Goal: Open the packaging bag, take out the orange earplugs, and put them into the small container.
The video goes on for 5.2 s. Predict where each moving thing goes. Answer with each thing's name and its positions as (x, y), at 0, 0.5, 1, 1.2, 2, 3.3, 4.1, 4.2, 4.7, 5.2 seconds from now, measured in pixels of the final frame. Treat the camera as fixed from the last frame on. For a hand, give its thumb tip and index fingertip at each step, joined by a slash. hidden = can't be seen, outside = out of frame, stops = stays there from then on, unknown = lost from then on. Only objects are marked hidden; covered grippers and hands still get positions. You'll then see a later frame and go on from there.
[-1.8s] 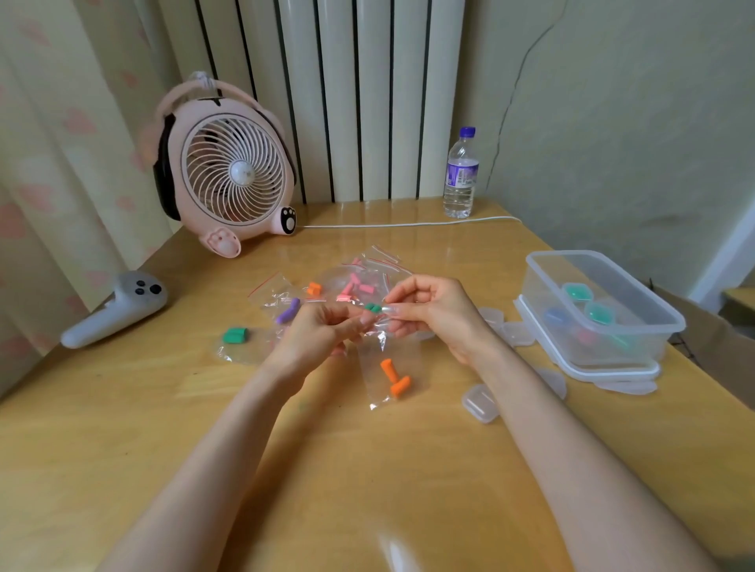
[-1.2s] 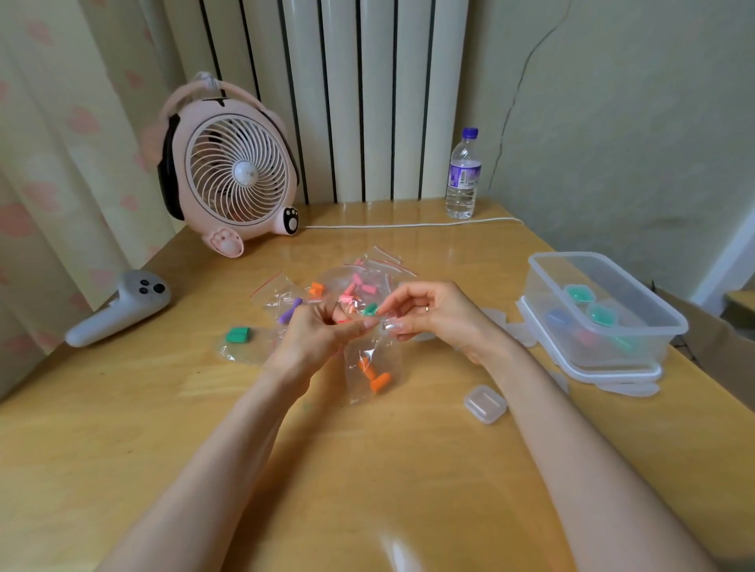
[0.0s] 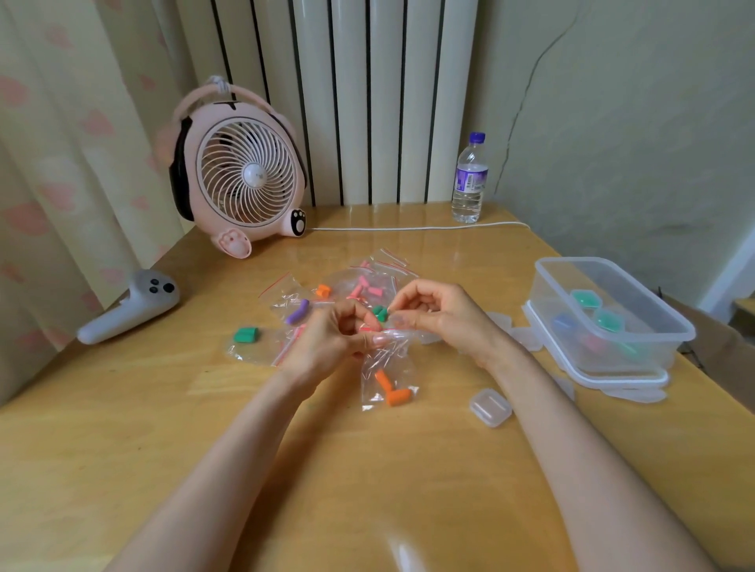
clear zip bag for orange earplugs: (388, 368) (390, 367) (396, 355) (398, 361) (390, 324) (396, 321) (394, 333) (393, 332) (393, 328) (387, 320)
orange earplug: (383, 381) (386, 379) (394, 376) (396, 383) (400, 327) (396, 342) (404, 352) (399, 347) (404, 340) (403, 356)
orange earplug: (399, 396) (401, 391) (411, 388) (412, 399) (417, 326) (414, 295) (389, 340) (384, 335) (395, 335) (383, 364)
left hand: (386, 341)/(378, 332) (388, 342)/(384, 328) (393, 336)/(385, 324) (392, 325)/(384, 331) (353, 302)/(351, 312) (372, 321)/(364, 327) (379, 322)/(376, 325) (377, 317)/(373, 324) (386, 336)/(380, 319) (386, 331)/(381, 333)
right hand: (389, 322)/(391, 315) (396, 329)/(394, 327) (394, 319)/(402, 317) (390, 320)/(398, 323) (420, 311)/(421, 316) (432, 308)/(424, 270) (405, 305)/(404, 276) (401, 306)/(404, 277) (409, 303)/(409, 302) (408, 304)/(408, 304)

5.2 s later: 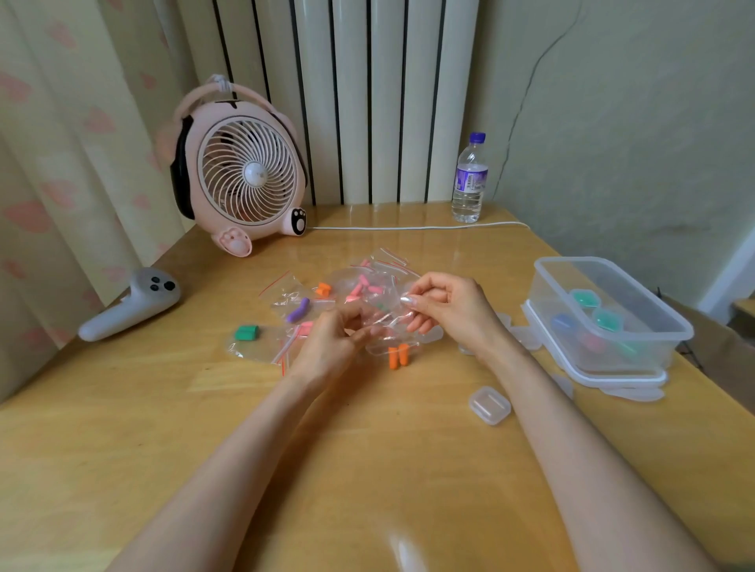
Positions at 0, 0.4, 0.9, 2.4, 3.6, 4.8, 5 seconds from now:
clear zip bag for orange earplugs: (387, 318) (351, 294) hidden hidden hidden (307, 306) (349, 292)
orange earplug: (403, 354) (403, 354) (403, 354) hidden (388, 333) (403, 310) (405, 307)
orange earplug: (393, 357) (393, 357) (393, 357) (393, 357) (389, 314) (407, 303) (409, 301)
small clear plastic case: (429, 334) (429, 334) (423, 318) (374, 317) (380, 324) (394, 307) (408, 299)
left hand: (386, 329)/(382, 331) (359, 314)/(342, 300) (374, 319)/(366, 298) (383, 331)/(359, 307) (392, 339)/(368, 311) (325, 321)/(324, 318) (343, 304)/(343, 305)
right hand: (409, 302)/(408, 303) (426, 299)/(420, 291) (405, 316)/(408, 295) (398, 346)/(405, 340) (382, 321)/(386, 311) (385, 317)/(390, 302) (402, 302)/(401, 291)

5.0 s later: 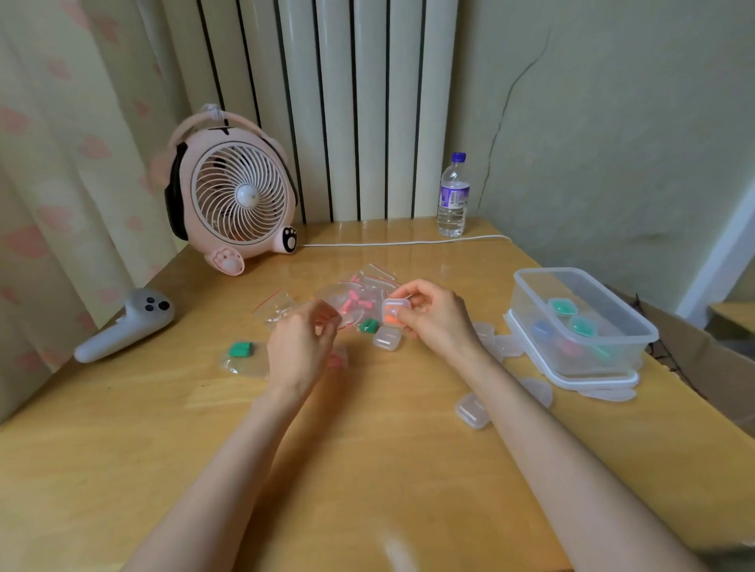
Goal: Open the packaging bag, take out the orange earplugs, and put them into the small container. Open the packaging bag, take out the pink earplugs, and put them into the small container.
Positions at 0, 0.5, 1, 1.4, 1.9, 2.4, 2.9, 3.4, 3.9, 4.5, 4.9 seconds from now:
clear zip bag for orange earplugs: (340, 307) (432, 321) (558, 346) outside outside outside outside hidden hidden hidden hidden
orange earplug: (394, 320) (557, 304) (586, 308) stops
orange earplug: (398, 314) (560, 300) (589, 307) stops
small clear plastic case: (396, 311) (560, 296) (586, 305) stops
clear zip bag for pink earplugs: (335, 360) (335, 360) (335, 360) (335, 360) (335, 360) (335, 360) (335, 360) (295, 375) (346, 323) (361, 362) (359, 370)
pink earplug: (336, 362) (336, 362) (336, 362) (336, 362) (336, 362) (336, 362) (336, 362) (340, 347) (344, 330) (361, 385) (350, 397)
pink earplug: (330, 352) (330, 352) (330, 352) (330, 352) (330, 352) (330, 352) (330, 352) (335, 335) (341, 318) (373, 371) (371, 394)
left hand: (335, 318)/(334, 319) (426, 331)/(432, 327) (524, 338)/(514, 357) (636, 387)/(642, 402) outside outside (618, 402)/(612, 392) (366, 361)/(358, 340) (336, 324)/(336, 338) (347, 337)/(347, 337) (352, 332)/(358, 337)
right hand: (390, 315)/(390, 304) (562, 284)/(566, 266) (611, 349)/(613, 346) outside outside outside (682, 360)/(665, 351) (414, 338)/(405, 337) (352, 346)/(347, 308) (361, 330)/(361, 321) (370, 328)/(373, 329)

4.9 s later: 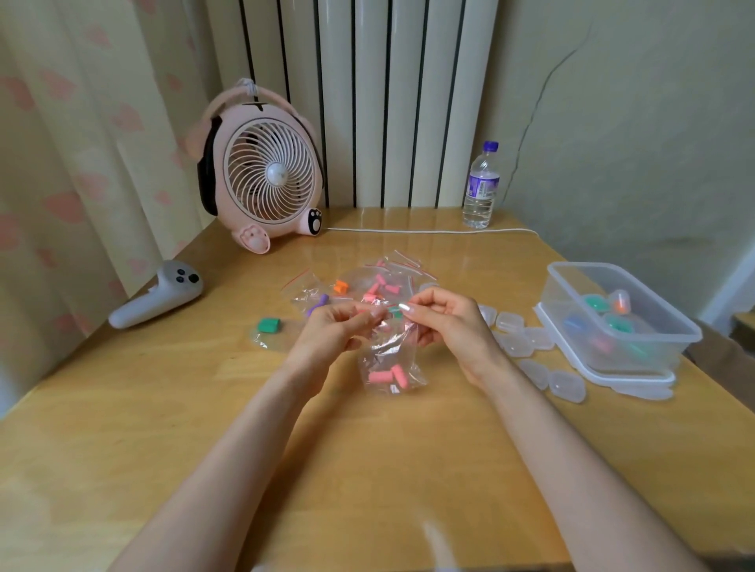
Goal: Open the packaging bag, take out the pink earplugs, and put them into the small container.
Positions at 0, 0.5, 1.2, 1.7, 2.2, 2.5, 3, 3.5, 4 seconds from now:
clear zip bag for pink earplugs: (390, 351) (375, 359) (396, 352) (392, 360) (389, 362) (393, 331) (384, 335) (399, 326) (405, 322)
pink earplug: (380, 377) (362, 384) (389, 381) (380, 391) (379, 394) (403, 354) (385, 336) (389, 350) (390, 375)
pink earplug: (400, 376) (379, 382) (395, 374) (396, 383) (395, 387) (412, 344) (403, 325) (390, 343) hidden
left hand: (386, 313)/(391, 318) (393, 330)/(367, 334) (392, 324)/(388, 328) (389, 331)/(379, 341) (392, 324)/(388, 327) (357, 302)/(352, 316) (352, 328)/(351, 351) (368, 340)/(373, 325) (393, 338)/(385, 339)
right hand: (403, 311)/(407, 311) (392, 339)/(396, 323) (411, 321)/(418, 320) (409, 332)/(423, 327) (399, 323)/(407, 323) (399, 328)/(401, 320) (419, 325)/(415, 315) (426, 306)/(425, 297) (429, 298)/(428, 288)

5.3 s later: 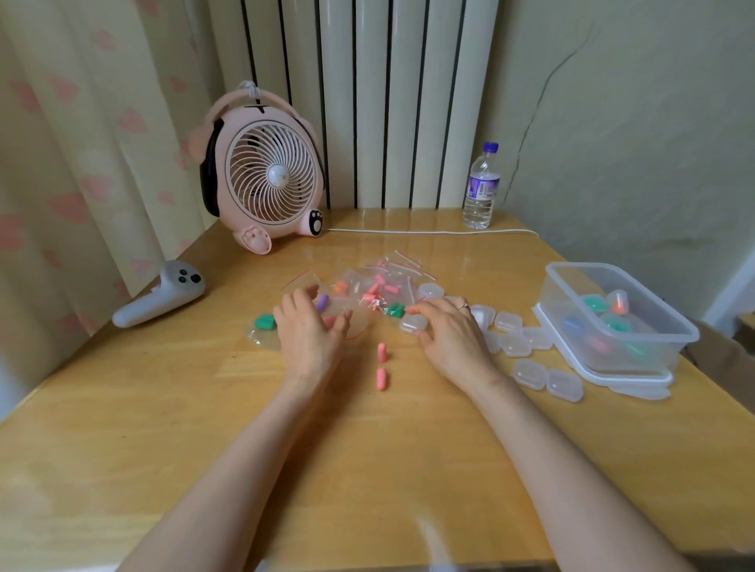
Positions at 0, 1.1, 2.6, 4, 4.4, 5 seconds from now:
clear zip bag for pink earplugs: (339, 317) hidden (313, 335) stops
pink earplug: (381, 379) (381, 379) (394, 351) (398, 323) (392, 339) (391, 339)
pink earplug: (382, 353) (382, 353) (409, 343) (418, 319) (422, 314) (390, 333)
small clear plastic case: (413, 322) (373, 316) (380, 325) (384, 326) stops
left hand: (342, 311)/(314, 294) (387, 324)/(361, 302) (390, 344)/(388, 310) (399, 347)/(375, 310) (398, 345)/(381, 318) (402, 349)/(388, 315)
right hand: (419, 327)/(406, 306) (388, 336)/(381, 323) (405, 356)/(406, 351) (394, 331)/(400, 324) (406, 326)/(410, 318) (395, 313)/(399, 300)

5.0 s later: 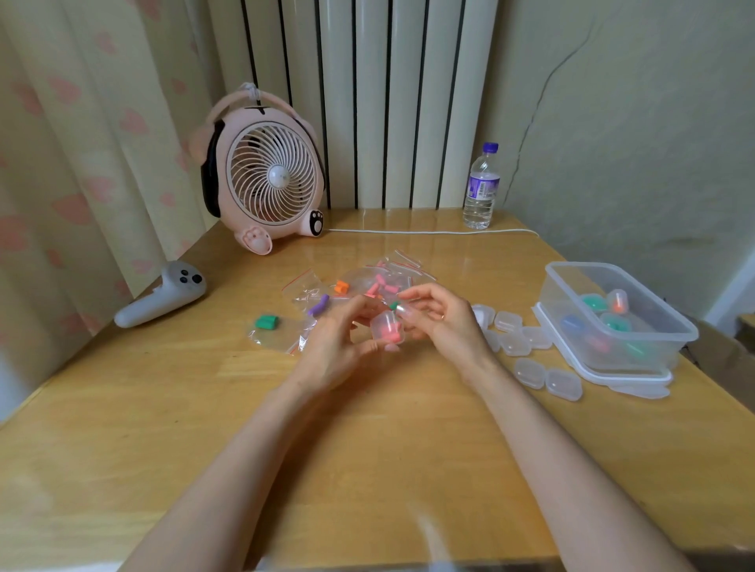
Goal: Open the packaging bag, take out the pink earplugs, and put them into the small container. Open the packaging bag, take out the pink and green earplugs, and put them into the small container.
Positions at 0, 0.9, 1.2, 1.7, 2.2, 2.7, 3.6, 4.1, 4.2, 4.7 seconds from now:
clear zip bag for pink earplugs: (311, 335) (343, 312) (414, 309) (601, 340) outside outside outside hidden hidden hidden
pink earplug: (390, 339) (399, 326) (490, 291) (541, 300) (591, 308) stops
pink earplug: (390, 333) (400, 320) (493, 285) (544, 294) (593, 303) stops
small clear plastic case: (387, 329) (401, 316) (494, 285) (544, 295) (594, 306) stops
left hand: (402, 349)/(388, 315) (367, 328)/(360, 332) (403, 291)/(399, 303) (554, 323)/(557, 309) outside outside (673, 390)/(674, 387) (427, 341)/(430, 333) (403, 339)/(408, 330) (396, 321)/(392, 317)
right hand: (395, 313)/(399, 300) (399, 322)/(402, 309) (495, 284)/(494, 272) (598, 323)/(590, 306) outside outside outside (474, 349)/(473, 346) (457, 341)/(454, 339) (455, 331)/(449, 331)

